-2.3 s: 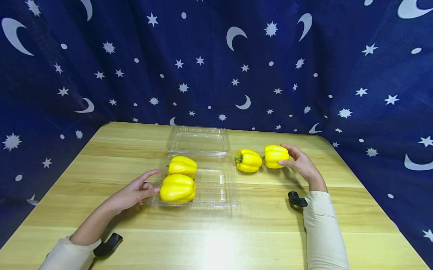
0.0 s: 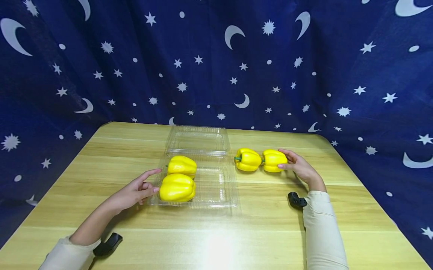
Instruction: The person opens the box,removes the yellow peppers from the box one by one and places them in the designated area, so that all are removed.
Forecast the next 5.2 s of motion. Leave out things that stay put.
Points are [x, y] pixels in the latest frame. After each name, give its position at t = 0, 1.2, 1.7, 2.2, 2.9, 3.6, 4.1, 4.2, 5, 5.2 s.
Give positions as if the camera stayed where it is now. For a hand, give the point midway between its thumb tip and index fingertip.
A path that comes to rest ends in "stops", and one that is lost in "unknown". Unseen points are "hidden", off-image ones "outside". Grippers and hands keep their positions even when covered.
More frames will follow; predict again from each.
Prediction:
right hand: [285, 158] [287, 160] [288, 159] [288, 155] [285, 150] [272, 148] [256, 150] [254, 151] [223, 161] [217, 163]

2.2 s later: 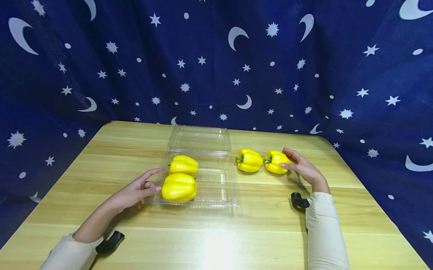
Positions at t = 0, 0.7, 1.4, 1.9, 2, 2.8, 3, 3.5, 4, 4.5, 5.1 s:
right hand: [289, 156] [287, 151] [274, 149] [258, 151] [256, 151] [225, 161] [219, 163] [199, 173] [186, 181] [184, 183] [183, 183]

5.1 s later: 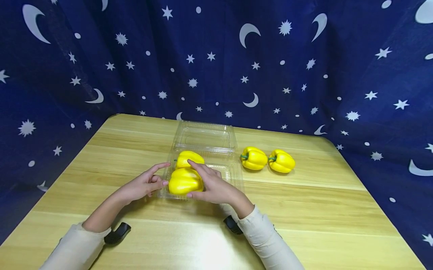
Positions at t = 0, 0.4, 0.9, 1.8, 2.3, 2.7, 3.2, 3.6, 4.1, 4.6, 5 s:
yellow bell pepper: [186, 181] [186, 181] [186, 182] [185, 181] [187, 180] [189, 179] [194, 175] [199, 174] [213, 174] [228, 171] [236, 168]
right hand: [191, 179] [191, 179] [191, 177] [191, 179] [194, 179] [196, 177] [202, 173] [207, 172] [222, 172] [237, 169] [247, 167]

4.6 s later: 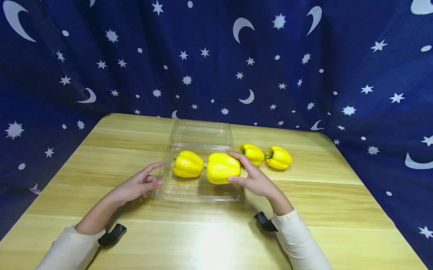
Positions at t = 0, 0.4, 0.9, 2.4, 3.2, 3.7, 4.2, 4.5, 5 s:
yellow bell pepper: [223, 169] [232, 166] [244, 164] [256, 171] stops
right hand: [232, 167] [242, 165] [254, 164] [265, 169] [263, 170] [264, 171] [266, 172] stops

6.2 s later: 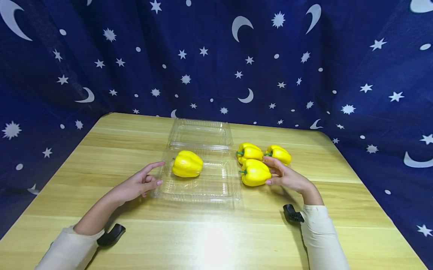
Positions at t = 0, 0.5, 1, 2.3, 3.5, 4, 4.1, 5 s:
right hand: [270, 171] [271, 168] [271, 165] [234, 156] [197, 145] [194, 155] [193, 157] [189, 160]

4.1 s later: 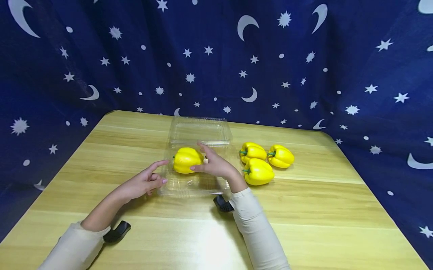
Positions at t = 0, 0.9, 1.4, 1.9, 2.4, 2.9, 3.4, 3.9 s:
yellow bell pepper: [188, 160] [186, 161] [191, 159] [195, 161] [202, 163] [210, 165] [221, 165] [235, 164]
right hand: [197, 156] [193, 159] [198, 157] [202, 159] [209, 162] [216, 164] [228, 164] [244, 164]

